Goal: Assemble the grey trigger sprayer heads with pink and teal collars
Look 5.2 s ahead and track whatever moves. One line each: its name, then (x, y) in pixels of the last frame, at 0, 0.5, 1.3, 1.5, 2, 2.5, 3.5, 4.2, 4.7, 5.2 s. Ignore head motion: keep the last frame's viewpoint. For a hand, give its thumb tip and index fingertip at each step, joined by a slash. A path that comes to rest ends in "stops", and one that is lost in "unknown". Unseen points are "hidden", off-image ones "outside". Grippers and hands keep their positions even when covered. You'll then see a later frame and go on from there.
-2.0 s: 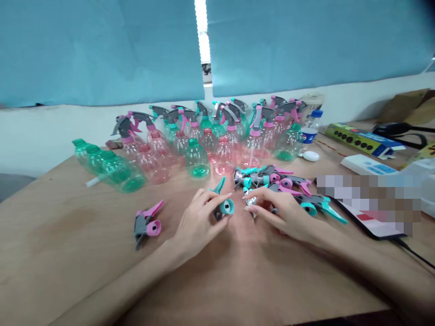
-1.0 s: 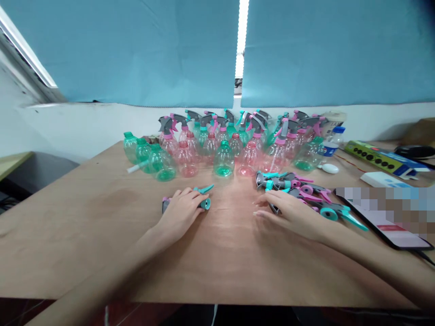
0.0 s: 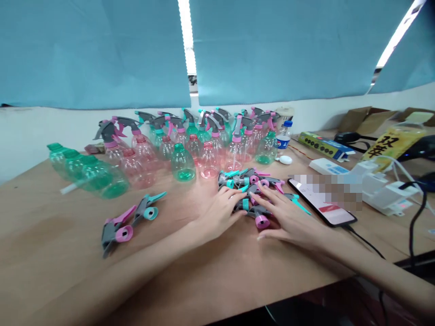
grey sprayer head with teal collar: (243, 204) (230, 202) (208, 203) (208, 205) (207, 205) (206, 205) (212, 207) (211, 206) stops
small white gasket: hidden hidden (211, 205) (212, 206) (212, 208) (211, 207) (216, 211) (218, 207) (220, 205) (223, 195)
left hand: (246, 213)/(248, 197) (234, 211)/(239, 198) (214, 212)/(212, 202) (215, 214)/(213, 203) (217, 213)/(215, 203) (214, 213)/(214, 202) (218, 216)/(221, 207) (219, 216)/(221, 212) (218, 215)/(218, 204) (214, 214)/(216, 204)
right hand: (259, 235)/(250, 196) (261, 222)/(252, 208) (225, 199)/(224, 193) (228, 192)/(231, 195) (218, 210)/(218, 208) (210, 225)/(209, 205) (215, 219)/(216, 211) (212, 216)/(214, 219) (219, 204)/(220, 210) (225, 196)/(223, 198)

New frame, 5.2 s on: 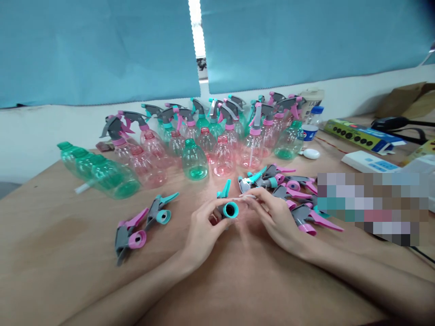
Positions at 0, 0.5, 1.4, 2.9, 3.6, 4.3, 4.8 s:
grey sprayer head with teal collar: (226, 208) (229, 210) (227, 209) (229, 212) (228, 212) (227, 214) (169, 242)
small white gasket: (243, 197) (235, 211) (231, 212) hidden hidden (233, 215) hidden
left hand: (232, 219)/(234, 206) (237, 223)/(237, 208) (230, 221)/(236, 205) (232, 221)/(240, 212) (233, 222)/(239, 212) (236, 224)/(232, 208) (168, 259)/(183, 243)
right hand: (246, 200)/(242, 201) (240, 212)/(237, 208) (242, 216)/(239, 216) (238, 216)/(239, 217) (239, 217)/(237, 218) (247, 217)/(243, 216) (234, 231)/(235, 233)

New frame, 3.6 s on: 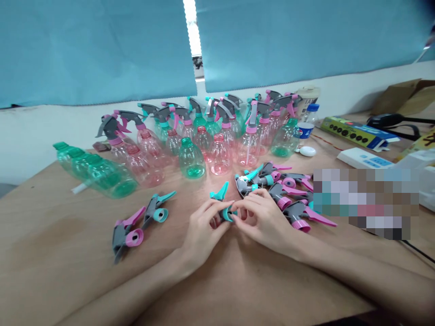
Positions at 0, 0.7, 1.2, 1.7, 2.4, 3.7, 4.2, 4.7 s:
grey sprayer head with teal collar: (224, 210) (223, 212) (164, 242) (152, 246) (156, 239) stops
grey sprayer head with teal collar: hidden hidden hidden hidden (248, 182) (235, 204) stops
left hand: (229, 220)/(235, 209) (231, 221)/(228, 206) (165, 256)/(180, 241) (160, 233)/(174, 223) (254, 200)/(263, 188) (240, 214)/(239, 198) (239, 214)/(238, 203) (241, 218)/(244, 206)
right hand: (235, 214)/(233, 216) (242, 214)/(238, 213) (230, 228)/(231, 230) (246, 222)/(242, 217) (275, 238)/(265, 190) (288, 227)/(282, 184) (275, 228)/(263, 182) (274, 215)/(269, 190)

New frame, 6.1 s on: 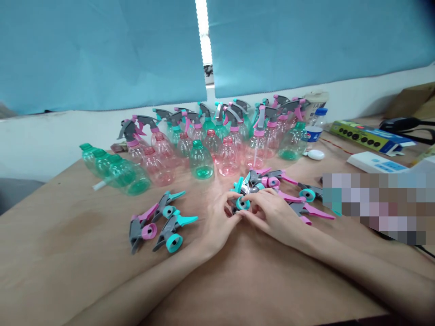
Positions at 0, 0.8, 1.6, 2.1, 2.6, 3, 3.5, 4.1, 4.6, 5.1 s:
small white gasket: hidden hidden hidden hidden hidden hidden (253, 194) (245, 200) (245, 204) (243, 204)
left hand: (240, 213)/(243, 199) (239, 215)/(240, 201) (243, 214)/(245, 203) (240, 217)/(245, 207) (241, 217)/(248, 206) (247, 213)/(245, 203) (247, 211)/(243, 202) stops
right hand: (242, 212)/(242, 204) (244, 212)/(239, 206) (243, 212)/(245, 205) (242, 213)/(248, 209) (242, 213)/(250, 216) (247, 203)/(253, 210) (253, 195)/(255, 200) (247, 201)/(255, 209) (253, 197)/(255, 197) (253, 206)/(250, 206)

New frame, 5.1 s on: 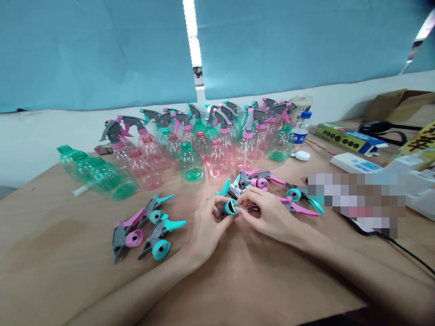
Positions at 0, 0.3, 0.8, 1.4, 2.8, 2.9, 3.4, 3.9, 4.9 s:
grey sprayer head with teal collar: (227, 206) (228, 206) (228, 207) (228, 207) (227, 206) (227, 205) (220, 204) (145, 253) (177, 207)
left hand: (233, 214)/(231, 204) (233, 215)/(231, 205) (232, 214)/(232, 205) (233, 217)/(235, 206) (233, 215)/(233, 204) (233, 215)/(232, 204) (226, 212)/(227, 200) (145, 265)/(155, 245) (208, 245)/(217, 235)
right hand: (242, 209)/(239, 209) (241, 210)/(238, 208) (243, 212)/(238, 208) (238, 213)/(237, 211) (239, 209)/(235, 210) (239, 208)/(236, 210) (240, 214)/(234, 211) (227, 232)/(227, 231) (270, 200)/(270, 196)

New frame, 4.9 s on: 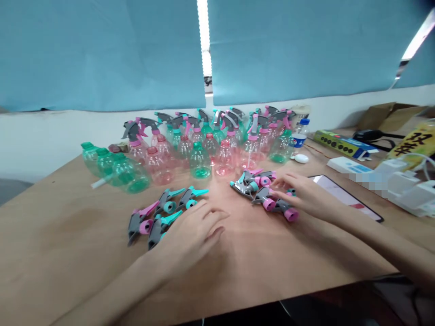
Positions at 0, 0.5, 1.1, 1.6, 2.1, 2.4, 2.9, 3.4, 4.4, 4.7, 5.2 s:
grey sprayer head with pink collar: (267, 177) (264, 176) (258, 164) (227, 214) (223, 216) (221, 213) (223, 213) (225, 214) (225, 213) (223, 210) (220, 206)
small white gasket: hidden hidden hidden hidden hidden (226, 213) (228, 215) (229, 216) (235, 214) (237, 213) (239, 200)
left hand: (220, 227)/(227, 220) (255, 184)/(260, 183) (241, 182)/(244, 171) (229, 225)/(232, 210) (229, 223)/(231, 213) (229, 221)/(227, 210) (230, 222)/(231, 210) (227, 222)/(232, 211) (231, 220)/(233, 212) (228, 218)/(227, 208) (225, 215)/(224, 201)
right hand: (273, 193)/(273, 190) (266, 180)/(261, 175) (268, 167)/(260, 165) (236, 213)/(229, 215) (235, 216)/(234, 217) (235, 218)/(227, 214) (233, 222)/(227, 216) (232, 225)/(230, 215) (230, 224)/(243, 227) (235, 215)/(240, 215) (239, 200)/(237, 207)

